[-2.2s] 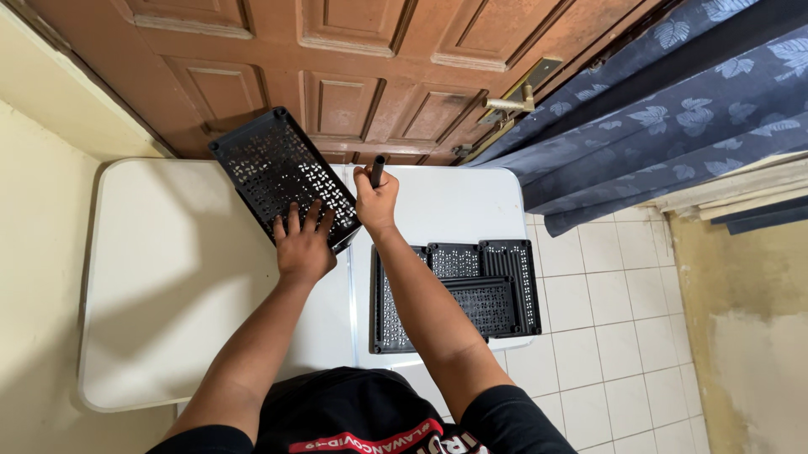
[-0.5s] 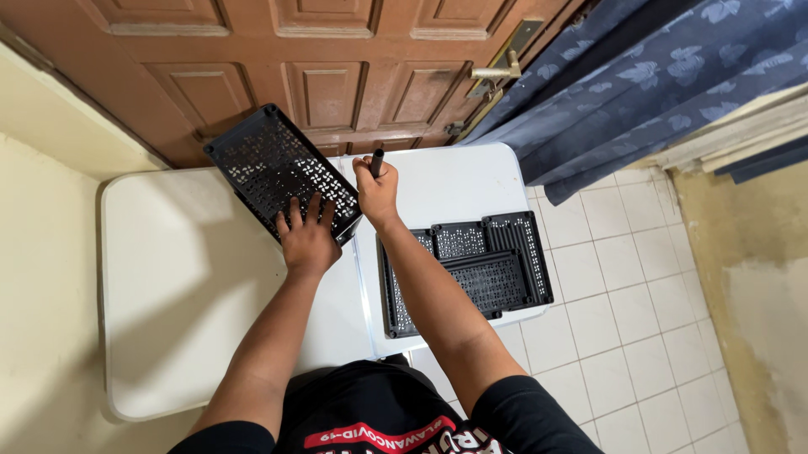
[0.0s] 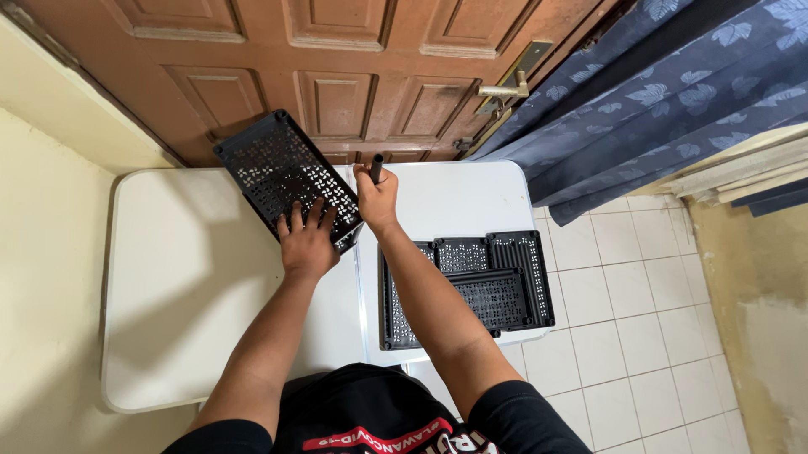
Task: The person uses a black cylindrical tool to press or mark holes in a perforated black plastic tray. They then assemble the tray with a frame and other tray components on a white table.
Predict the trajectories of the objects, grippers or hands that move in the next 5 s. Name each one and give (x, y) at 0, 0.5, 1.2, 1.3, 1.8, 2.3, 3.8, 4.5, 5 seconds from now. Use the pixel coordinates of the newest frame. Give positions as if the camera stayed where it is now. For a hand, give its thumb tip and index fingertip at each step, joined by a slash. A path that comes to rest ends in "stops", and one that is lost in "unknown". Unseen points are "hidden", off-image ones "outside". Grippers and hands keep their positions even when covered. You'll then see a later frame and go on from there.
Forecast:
black perforated tray rack: (288, 180) (289, 180) (289, 180) (290, 181) (291, 181) (292, 184) (302, 188) stops
black cylindrical rod: (375, 177) (371, 174) (371, 175) (372, 176) (369, 174) (369, 175) (383, 210) (374, 214) (374, 217)
left hand: (328, 244)/(331, 208) (333, 248)/(333, 209) (331, 247)/(333, 210) (330, 248)/(334, 210) (333, 247)/(336, 208) (334, 253)/(335, 212) (328, 255)/(342, 221) stops
right hand: (357, 167)/(362, 188) (353, 166)/(357, 186) (355, 167)/(354, 183) (355, 168)/(355, 183) (352, 168)/(351, 181) (352, 166)/(356, 184) (366, 193)/(375, 217) (352, 211)/(370, 226) (351, 216)/(370, 228)

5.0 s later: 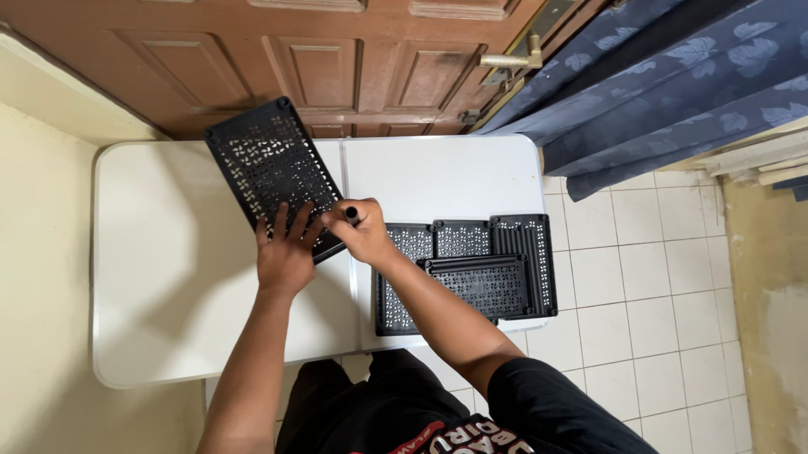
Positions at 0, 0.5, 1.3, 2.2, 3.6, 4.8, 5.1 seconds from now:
black perforated tray rack: (278, 177) (271, 174) (275, 164) (270, 175) (281, 162) (267, 161) (264, 159)
black cylindrical rod: (352, 218) (353, 214) (366, 199) (353, 203) (359, 195) (338, 212) (336, 197)
left hand: (302, 250)/(319, 217) (296, 245)/(315, 211) (295, 240)/(317, 205) (300, 246)/(316, 210) (301, 232)/(319, 202) (289, 225)/(312, 201) (282, 231)/(308, 201)
right hand: (326, 216)/(348, 230) (328, 199)/(343, 221) (342, 208)/(366, 212) (326, 205)/(352, 215) (336, 180)/(339, 203) (326, 208)/(329, 208) (303, 194)/(318, 212)

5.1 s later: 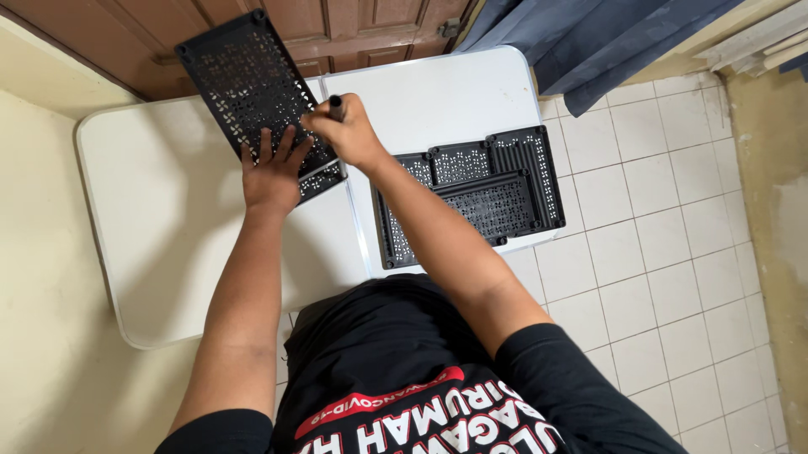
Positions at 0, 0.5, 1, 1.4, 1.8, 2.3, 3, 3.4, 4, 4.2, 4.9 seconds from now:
black perforated tray rack: (256, 96) (255, 104) (253, 100) (253, 99) (249, 104) (251, 117) (249, 107) (265, 107) (240, 112) (234, 116) (228, 119)
black cylindrical rod: (337, 116) (412, 144) (440, 168) (457, 176) (453, 183) (436, 206) (403, 200) (417, 215) (399, 192) (368, 164) (333, 163)
left hand: (286, 171)/(308, 138) (284, 183)/(305, 140) (308, 179)/(298, 160) (295, 181)/(298, 167) (293, 183)/(293, 164) (276, 204)/(292, 169) (291, 200)/(302, 167) (297, 194)/(312, 168) (294, 192)/(304, 166) (295, 193)/(301, 167) (248, 178)/(246, 164)
right hand: (303, 116)/(321, 135) (403, 122)/(410, 129) (440, 146)/(435, 154) (456, 155)/(449, 156) (456, 163)/(452, 157) (429, 190)/(424, 185) (398, 195)/(397, 185) (410, 212)/(417, 201) (388, 188)/(392, 184) (353, 164)/(355, 160) (303, 155)/(328, 155)

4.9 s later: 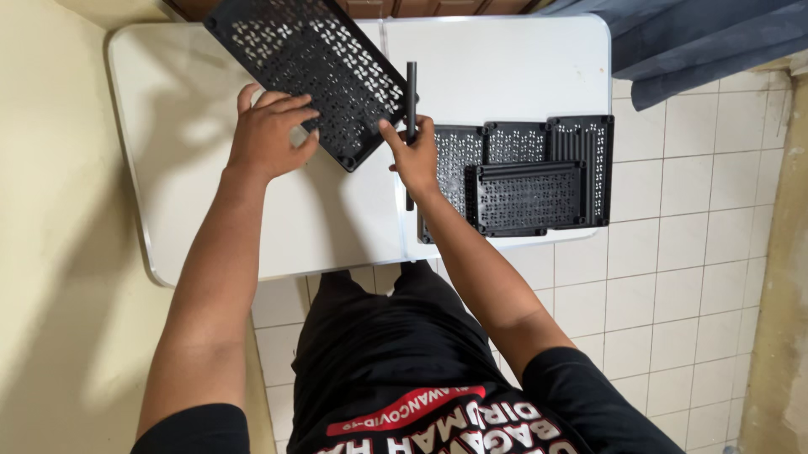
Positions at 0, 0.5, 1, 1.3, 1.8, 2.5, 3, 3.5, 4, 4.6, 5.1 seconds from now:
black perforated tray rack: (312, 69) (323, 54) (343, 68) (367, 92) (368, 97) (394, 114) (390, 90) stops
black cylindrical rod: (410, 135) (413, 147) (450, 96) (473, 103) (472, 140) (488, 185) (497, 182) (471, 164) (464, 165) (453, 165) (454, 186)
left hand: (314, 136)/(314, 118) (265, 57)/outside (254, 96)/(236, 57) (287, 132)/(266, 100) (295, 124)/(277, 97) (311, 151)/(298, 125) (370, 185)/(363, 162) (413, 187)/(403, 158) (403, 191)/(396, 163) (387, 189)/(381, 163) (304, 167)/(288, 151)
right hand: (382, 122)/(404, 123) (395, 126)/(409, 121) (429, 95)/(427, 94) (455, 91)/(453, 88) (457, 126)/(462, 120) (473, 178)/(482, 169) (489, 183)/(498, 169) (467, 168)/(478, 150) (460, 171)/(469, 163) (449, 168)/(459, 157) (476, 134)/(472, 124)

